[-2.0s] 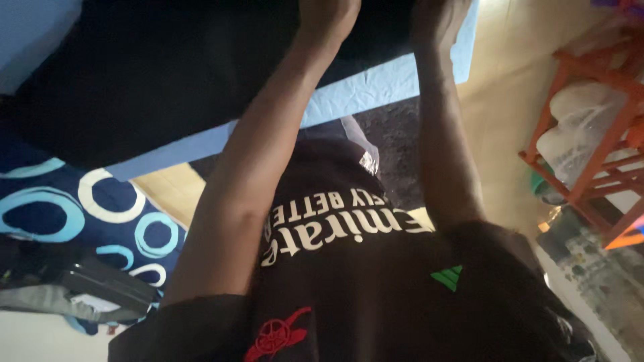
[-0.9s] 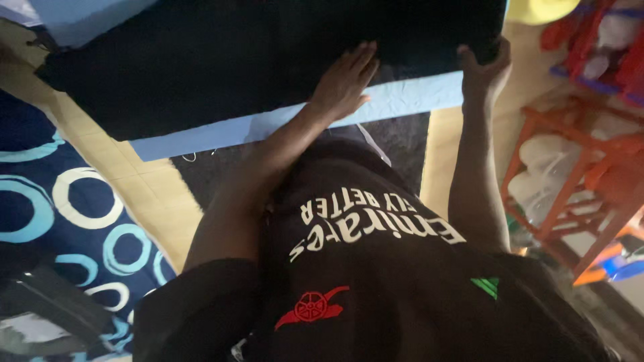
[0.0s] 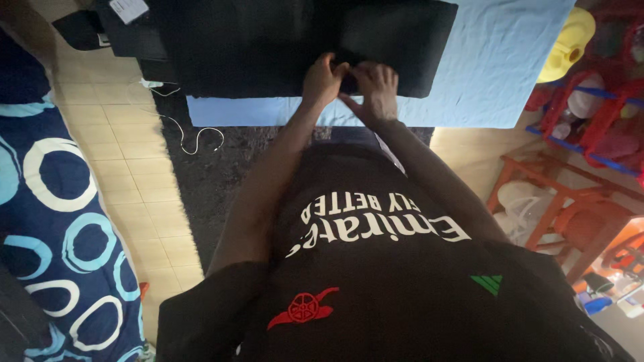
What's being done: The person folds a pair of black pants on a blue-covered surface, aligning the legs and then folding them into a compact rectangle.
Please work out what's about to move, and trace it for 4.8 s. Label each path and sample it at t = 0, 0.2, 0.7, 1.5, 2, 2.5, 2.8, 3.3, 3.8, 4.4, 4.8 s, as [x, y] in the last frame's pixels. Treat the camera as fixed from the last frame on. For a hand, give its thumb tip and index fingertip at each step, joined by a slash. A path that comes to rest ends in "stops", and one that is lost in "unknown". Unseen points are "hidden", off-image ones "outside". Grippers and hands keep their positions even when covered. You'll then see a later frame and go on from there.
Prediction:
black pants: [302, 42] [297, 45] [289, 55] [296, 54] [299, 53] [305, 40] [307, 37] [298, 49] [288, 51] stops
left hand: [350, 59]/[334, 50] [352, 63]/[336, 49] [353, 70]/[331, 54] [349, 72]/[328, 55] [351, 71]/[327, 57] [342, 67]/[317, 50] [341, 68]/[314, 50] [379, 99]/[366, 44] [360, 116]/[360, 44] [357, 107]/[362, 40] [333, 120]/[320, 68]
right hand: [344, 96]/[357, 65] [376, 76]/[403, 46] [382, 53]/[417, 21] [395, 71]/[430, 43] [401, 105]/[431, 66] [421, 96]/[431, 85] [429, 95]/[431, 92] [378, 71]/[399, 41] [365, 56]/[393, 22] [385, 115]/[407, 77] [412, 69]/[411, 75]

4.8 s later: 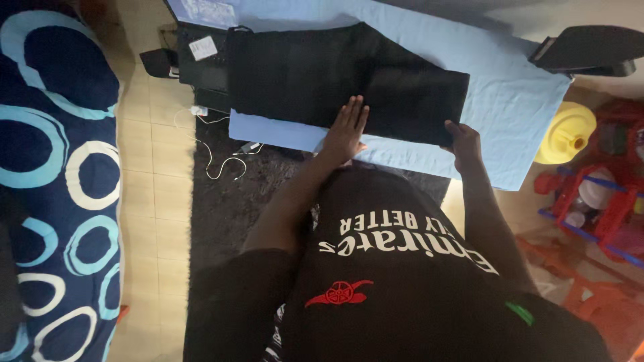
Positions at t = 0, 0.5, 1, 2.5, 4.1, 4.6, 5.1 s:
black pants: [342, 82] [339, 76] [303, 69] [299, 76] [295, 86] stops
left hand: [369, 151]/[368, 103] [379, 135]/[365, 98] [259, 69]/[275, 76] [272, 103]/[255, 88] [308, 84]/[302, 60] [311, 97]/[303, 73] [306, 97]/[298, 71]
right hand: [447, 120]/[445, 125] [422, 107]/[434, 104] [289, 122]/[296, 101] [307, 101]/[320, 65] [304, 99]/[321, 76] unknown

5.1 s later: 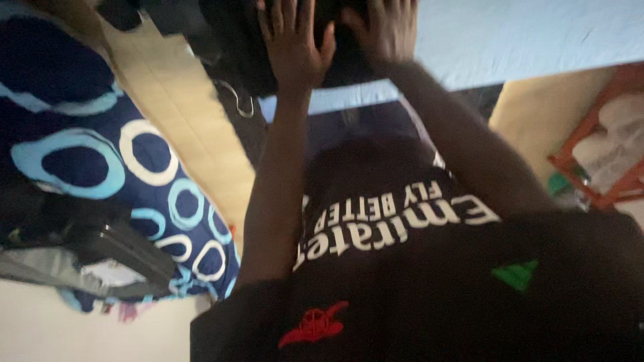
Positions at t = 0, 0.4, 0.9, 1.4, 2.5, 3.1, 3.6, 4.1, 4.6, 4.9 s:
black pants: [317, 28] [317, 28] [317, 28] [289, 23] outside outside outside outside outside outside
left hand: [331, 27]/outside [328, 16]/outside [329, 31]/outside [292, 85]/[297, 80] [345, 27]/outside outside outside [333, 7]/outside [291, 3]/outside outside/[283, 15]

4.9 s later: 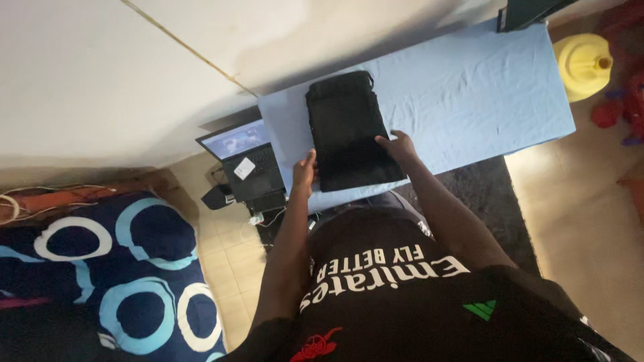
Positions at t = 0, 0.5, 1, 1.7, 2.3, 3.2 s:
black pants: [350, 131] [352, 135] [342, 150] [321, 198] [320, 332] outside
left hand: [315, 141]/[320, 156] [323, 148]/[323, 149] [320, 177]/[321, 176] [316, 236]/[312, 227] outside/[336, 356] outside
right hand: [372, 138]/[390, 130] [374, 134]/[378, 137] [373, 150]/[374, 147] [342, 175]/[339, 172] [320, 301]/[312, 291] outside

